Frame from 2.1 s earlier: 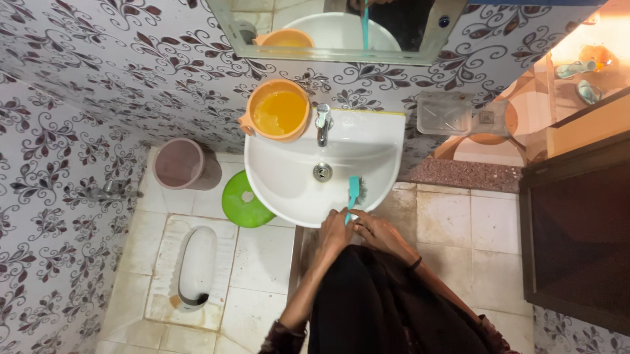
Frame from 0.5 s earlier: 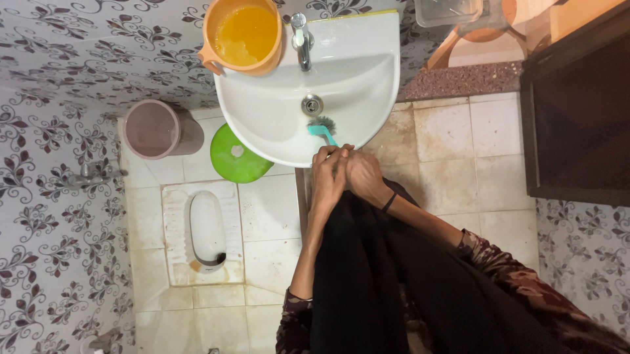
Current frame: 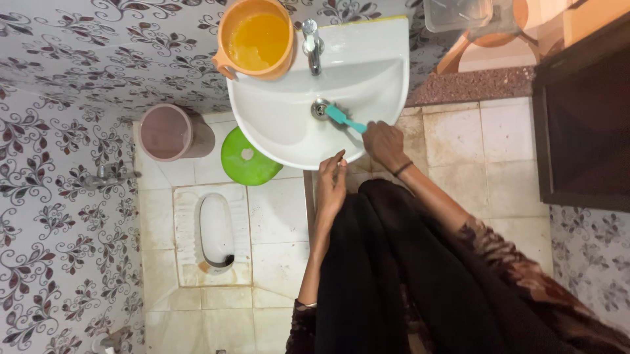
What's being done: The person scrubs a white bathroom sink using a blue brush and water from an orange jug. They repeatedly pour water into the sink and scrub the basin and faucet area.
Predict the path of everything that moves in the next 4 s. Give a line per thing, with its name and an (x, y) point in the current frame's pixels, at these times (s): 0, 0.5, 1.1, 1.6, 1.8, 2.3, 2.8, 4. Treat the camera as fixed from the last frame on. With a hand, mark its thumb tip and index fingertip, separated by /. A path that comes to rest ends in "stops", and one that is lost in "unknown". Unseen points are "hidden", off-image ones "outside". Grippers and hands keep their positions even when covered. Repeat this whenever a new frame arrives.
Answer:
turquoise scrub brush: (345, 121) (332, 111) (325, 130) (336, 125) (356, 101) (351, 112) stops
left hand: (344, 160)/(343, 149) (343, 163)/(341, 152) (373, 168)/(380, 157) (363, 151)/(373, 144) (343, 162)/(353, 156) (365, 135)/(363, 128) (397, 138)/(385, 131) (405, 149)/(391, 134)
right hand: (363, 131)/(369, 133) (342, 122)/(343, 121) (338, 154)/(346, 157) (349, 144)/(348, 131) (364, 124)/(365, 119) (354, 137)/(355, 137) (353, 139)/(353, 137) (358, 133)/(358, 127)

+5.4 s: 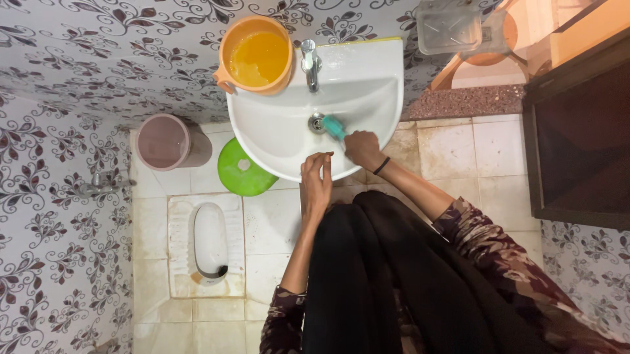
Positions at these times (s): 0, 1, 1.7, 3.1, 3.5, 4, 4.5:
turquoise scrub brush: (339, 133) (336, 149) (321, 137) (268, 116) (335, 130) (269, 118) (269, 132)
left hand: (328, 159)/(331, 155) (339, 167)/(340, 163) (318, 152)/(318, 145) (258, 132)/(262, 135) (328, 150)/(323, 142) (264, 135)/(268, 138) (266, 148)/(265, 149)
right hand: (350, 149)/(350, 147) (347, 162)/(352, 158) (333, 178)/(329, 154) (354, 237)/(344, 223) (356, 232)/(347, 218) (356, 229)/(347, 215) (357, 219)/(347, 204)

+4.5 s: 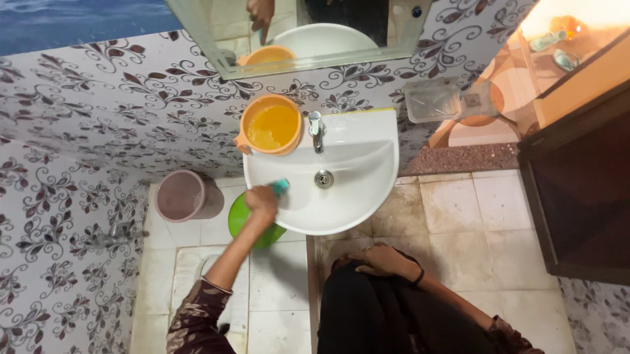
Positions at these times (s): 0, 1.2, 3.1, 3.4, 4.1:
turquoise scrub brush: (277, 188) (307, 212) (310, 206) (312, 209) (293, 214)
orange plastic jug: (272, 126) (272, 126) (353, 183) (365, 172) (336, 177)
left hand: (273, 202)/(272, 203) (303, 232)/(305, 235) (302, 222)/(298, 222) (297, 223)/(297, 222) (280, 225)/(298, 224)
right hand: (358, 270)/(348, 255) (250, 187)/(248, 167) (391, 193)/(387, 199) (397, 182)/(400, 189) (365, 174)/(368, 184)

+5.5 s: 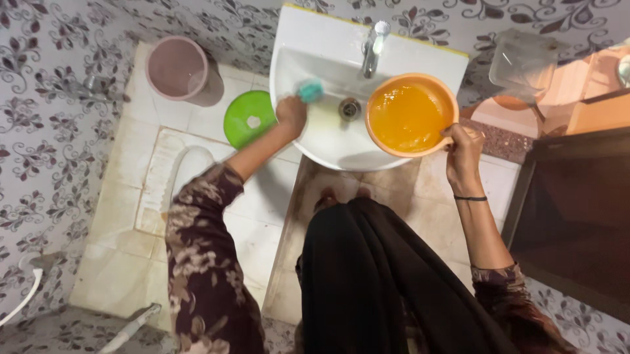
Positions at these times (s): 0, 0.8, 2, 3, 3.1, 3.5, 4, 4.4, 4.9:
turquoise scrub brush: (307, 94) (336, 131) (300, 132) (304, 134) (306, 134) (333, 132) (374, 130) (324, 135) (331, 96)
orange plastic jug: (411, 115) (405, 118) (301, 24) (302, 22) (310, 18) stops
left hand: (303, 119)/(303, 119) (317, 135)/(318, 137) (282, 153)/(283, 147) (284, 155)/(290, 144) (289, 155)/(293, 144) (327, 162)/(323, 151) (385, 182)/(374, 155) (357, 190)/(347, 170) (361, 182)/(352, 166)
right hand: (449, 132)/(450, 141) (442, 135)/(442, 141) (332, 32)/(329, 44) (324, 33)/(345, 16) (323, 45)/(345, 24) (330, 145)/(337, 144) (377, 146)/(379, 138) (353, 147)/(346, 140) (350, 123)/(340, 109)

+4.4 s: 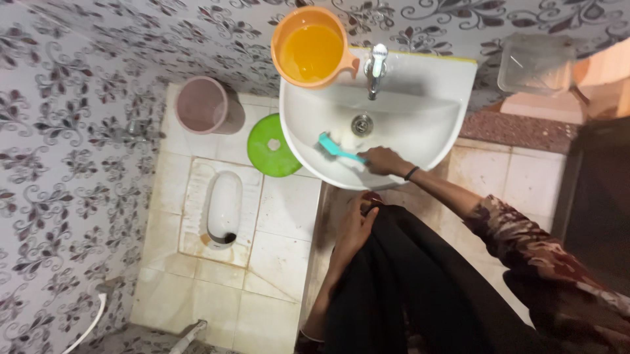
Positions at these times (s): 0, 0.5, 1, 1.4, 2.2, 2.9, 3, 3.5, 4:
turquoise scrub brush: (341, 152) (343, 113) (364, 125) (380, 120) (415, 132) (377, 127) (367, 143) (367, 118) (374, 139)
left hand: (378, 210)/(366, 191) (381, 203)/(371, 187) (391, 191)/(382, 176) (393, 191)/(385, 178) (395, 196)/(387, 183) (390, 200)/(382, 186) (389, 200)/(381, 187) (395, 201)/(387, 187) (389, 203)/(379, 190)
right hand: (371, 162)/(363, 155) (366, 137)/(354, 124) (388, 139)/(377, 133) (405, 137)/(399, 132) (433, 137)/(429, 133) (399, 140)/(397, 134) (397, 145)/(393, 140) (383, 124)/(381, 121) (399, 127)/(395, 127)

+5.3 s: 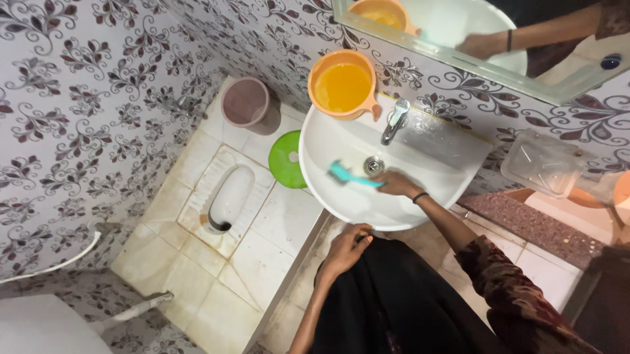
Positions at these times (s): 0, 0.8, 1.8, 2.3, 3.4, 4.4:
turquoise scrub brush: (352, 178) (374, 192) (404, 197) (408, 200) (362, 206) (361, 197)
left hand: (372, 239)/(370, 226) (364, 241)/(362, 221) (353, 233)/(357, 216) (347, 215)/(359, 208) (357, 230)/(363, 217) (350, 194)/(349, 197)
right hand: (376, 187)/(369, 177) (395, 203)/(392, 195) (417, 213)/(422, 206) (430, 219)/(429, 209) (354, 227)/(356, 225) (330, 210)/(336, 201)

